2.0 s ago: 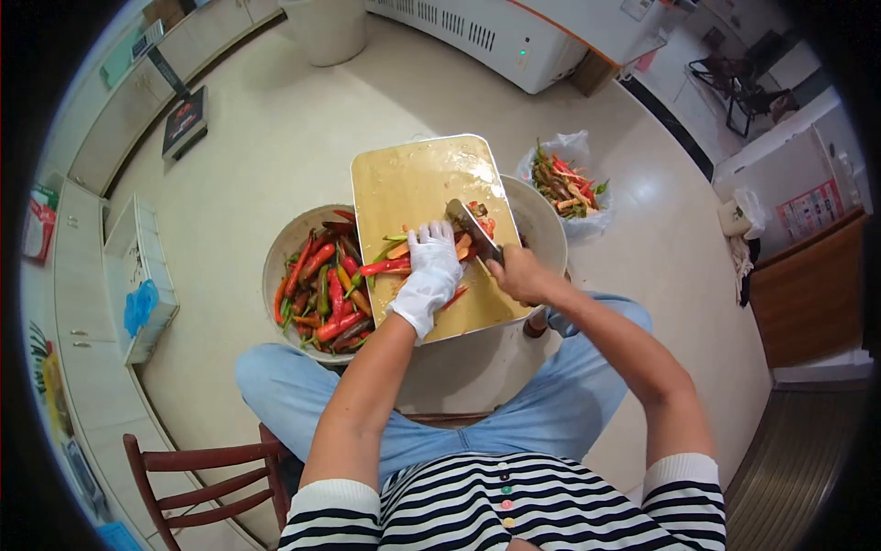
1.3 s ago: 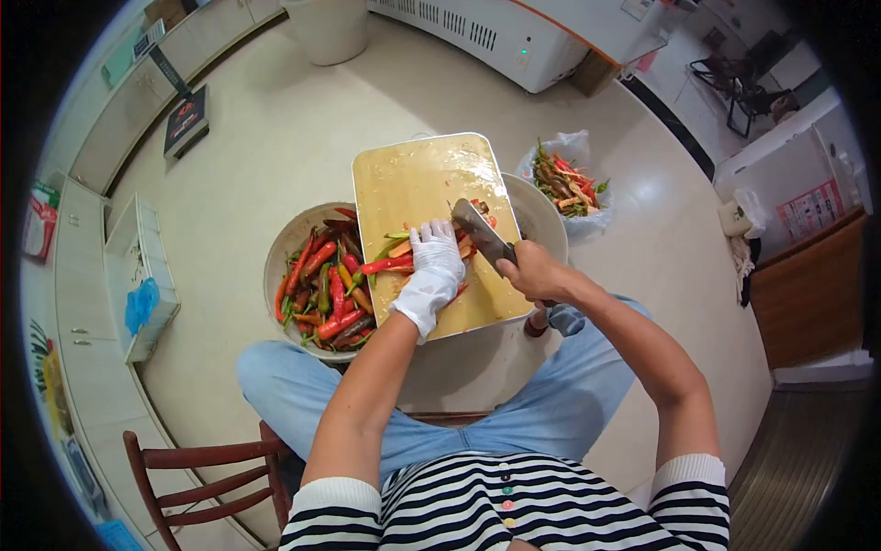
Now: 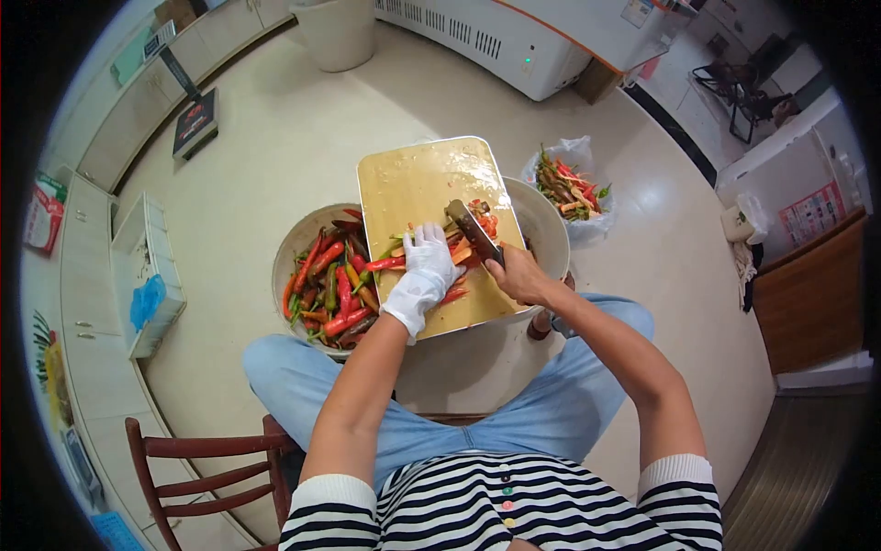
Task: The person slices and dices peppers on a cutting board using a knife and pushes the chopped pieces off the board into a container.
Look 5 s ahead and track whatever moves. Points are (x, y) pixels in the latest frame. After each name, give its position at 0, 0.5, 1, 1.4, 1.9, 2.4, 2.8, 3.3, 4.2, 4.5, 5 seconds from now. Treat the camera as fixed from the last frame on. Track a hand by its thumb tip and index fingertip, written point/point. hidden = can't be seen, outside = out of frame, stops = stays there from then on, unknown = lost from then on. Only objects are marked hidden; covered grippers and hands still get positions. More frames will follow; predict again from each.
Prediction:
steel cleaver with dark handle: (474, 231) (472, 233) (475, 229) (471, 235) (471, 236) (475, 246) (465, 238) (472, 246) (466, 247) (462, 240) (467, 254)
left hand: (463, 273)/(435, 227) (458, 263)/(439, 232) (453, 266)/(439, 239) (450, 266)/(441, 233) (461, 289)/(438, 230) (451, 269)/(439, 236) (454, 274)/(439, 234) (450, 270)/(433, 235) (444, 255)/(433, 234) (457, 284)/(425, 230) (449, 276)/(429, 240)
right hand: (490, 264)/(506, 264) (491, 264)/(510, 266) (492, 264)/(509, 265) (489, 269)/(506, 273) (486, 270)/(502, 272) (497, 279)/(515, 282) (479, 271)/(497, 272) (491, 280)/(511, 285) (481, 281)/(499, 285) (475, 273)/(492, 276) (490, 291)/(507, 289)

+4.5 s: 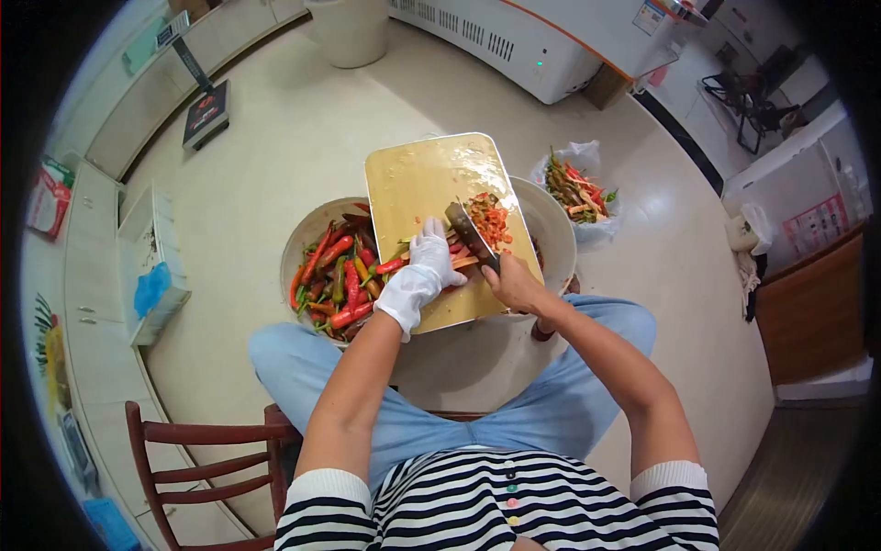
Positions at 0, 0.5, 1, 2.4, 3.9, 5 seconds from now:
steel cleaver with dark handle: (472, 237) (477, 250) (464, 235) (469, 243) (458, 242) (456, 248)
left hand: (465, 280)/(435, 225) (458, 273)/(439, 236) (457, 273)/(439, 229) (456, 272)/(432, 237) (453, 278)/(424, 232) (445, 272)/(424, 236)
right hand: (484, 269)/(500, 273) (499, 287)/(515, 286) (478, 267)/(494, 269) (489, 281)/(506, 281) (470, 275)/(488, 278) (478, 286)/(495, 283)

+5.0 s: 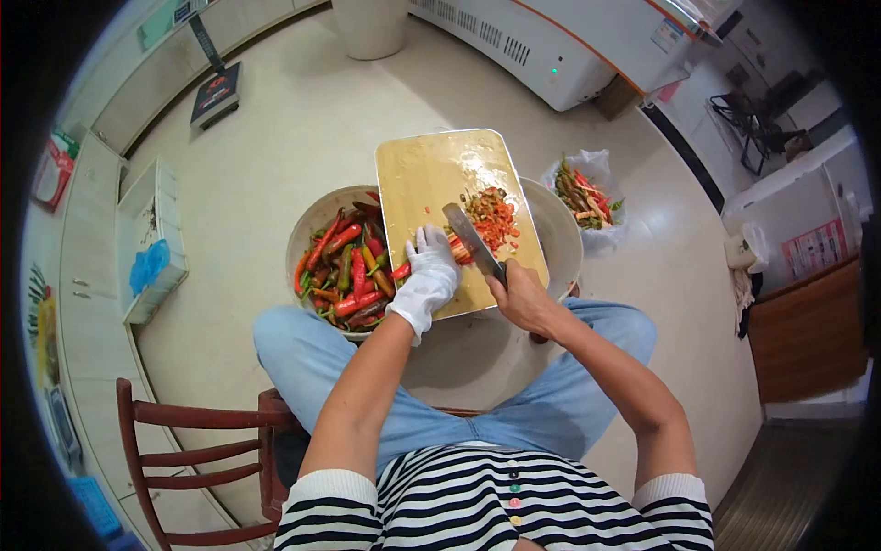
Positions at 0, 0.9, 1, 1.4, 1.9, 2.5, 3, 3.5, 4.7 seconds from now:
steel cleaver with dark handle: (472, 241) (463, 235) (467, 237) (467, 245) (471, 252) (465, 239) (453, 244) (451, 247) (463, 240)
right hand: (491, 280)/(508, 279) (476, 270)/(492, 267) (484, 277)/(500, 274) (480, 280)/(497, 286) (490, 286)/(507, 286) (481, 276)/(497, 277) (468, 276)/(486, 281) (468, 285)/(483, 284) (477, 272)/(491, 272)

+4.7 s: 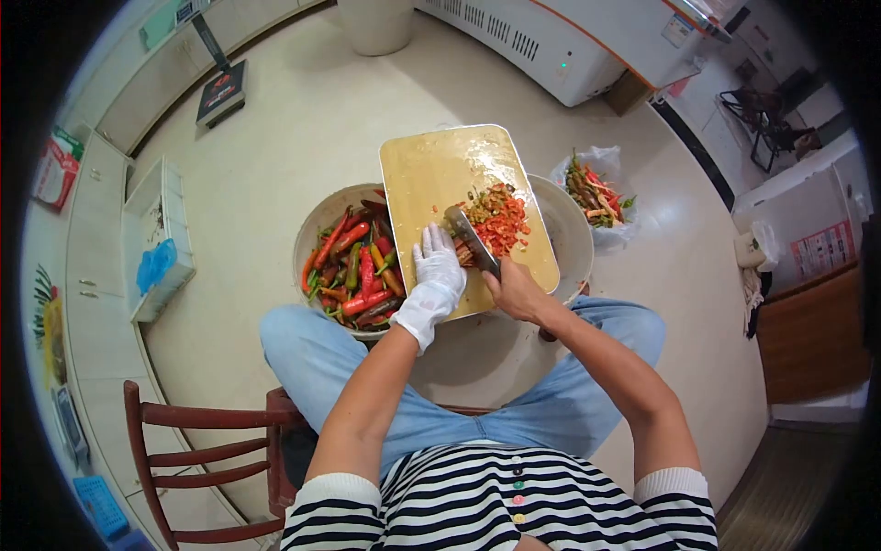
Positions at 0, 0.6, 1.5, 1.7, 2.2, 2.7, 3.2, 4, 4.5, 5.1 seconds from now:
steel cleaver with dark handle: (472, 240) (470, 242) (469, 245) (470, 270) (531, 247) (483, 222) (551, 211) (535, 248) (507, 281) (509, 259)
bunch of red and green pepper strips: (449, 256) (448, 258) (447, 262) (450, 280) (452, 282) (454, 276) (471, 257) stops
yellow cutting board with white rim: (464, 222) (464, 222) (464, 222) (464, 222) (476, 242) (473, 238) (475, 237) (468, 237) stops
pile of chopped pepper pieces: (497, 219) (497, 219) (497, 219) (497, 219) (549, 232) (529, 212) (530, 207) (519, 207) stops
left hand: (456, 268)/(441, 231) (456, 266)/(439, 230) (459, 273)/(440, 234) (461, 296)/(442, 255) (463, 299)/(443, 256) (462, 293)/(444, 253) (481, 273)/(464, 233) (481, 269)/(465, 233) (488, 266)/(465, 232) (479, 276)/(462, 238)
right hand: (487, 273)/(501, 272) (485, 278)/(500, 281) (481, 281)/(497, 287) (482, 306)/(497, 307) (541, 280)/(554, 282) (495, 255)/(506, 267) (555, 239)/(558, 255) (542, 287)/(556, 287) (502, 316)/(509, 323) (524, 301)/(538, 300)

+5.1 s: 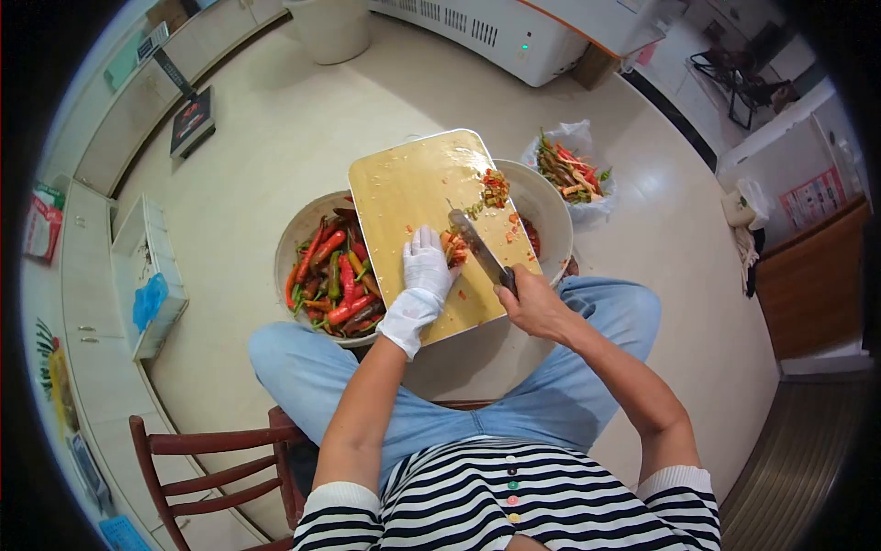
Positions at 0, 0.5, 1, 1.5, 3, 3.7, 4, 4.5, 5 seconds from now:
steel cleaver with dark handle: (479, 248) (464, 243) (469, 249) (465, 240) (449, 243) (461, 258) (451, 251) stops
bunch of red and green pepper strips: (446, 249) (445, 249) (445, 248) (441, 247) (434, 252) (434, 252) (435, 251) (431, 256) (429, 256)
left hand: (456, 269)/(434, 233) (441, 267)/(431, 231) (439, 254)/(432, 234) (437, 254)/(429, 237) (432, 263)/(423, 244) (430, 256)/(429, 247) (431, 256)/(428, 244) (441, 270)/(418, 238) (438, 267)/(425, 252)
right hand: (500, 289)/(515, 285) (485, 281)/(503, 284) (491, 284)/(506, 279) (486, 279)/(502, 276) (469, 275)/(486, 273) (484, 294)/(500, 290) (472, 287)/(491, 289) stops

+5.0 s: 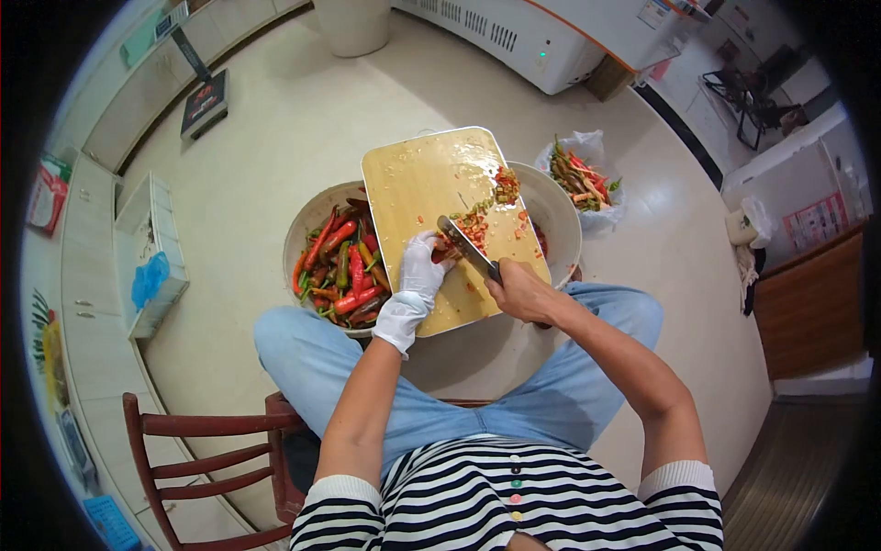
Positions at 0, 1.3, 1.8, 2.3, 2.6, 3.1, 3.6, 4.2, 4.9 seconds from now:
steel cleaver with dark handle: (468, 248) (461, 246) (457, 251) (453, 254) (456, 255) (452, 251) (448, 249) (446, 255) (442, 265)
bunch of red and green pepper strips: (442, 251) (435, 253) (431, 257) (428, 259) (427, 258) (426, 257) (426, 259) (424, 262) (421, 265)
left hand: (450, 263)/(439, 246) (444, 261)/(433, 248) (441, 264)/(433, 253) (435, 266)/(428, 256) (433, 264)/(426, 255) (433, 263)/(426, 257) (431, 267)/(427, 258) (425, 270)/(421, 263) (421, 271)/(420, 265)
right hand: (491, 281)/(506, 282) (482, 282)/(497, 281) (480, 284)/(494, 284) (477, 289)/(492, 290) (479, 290)/(492, 285) (474, 284)/(489, 283) (470, 283)/(485, 280) (468, 291)/(482, 284) (470, 299)/(485, 294)

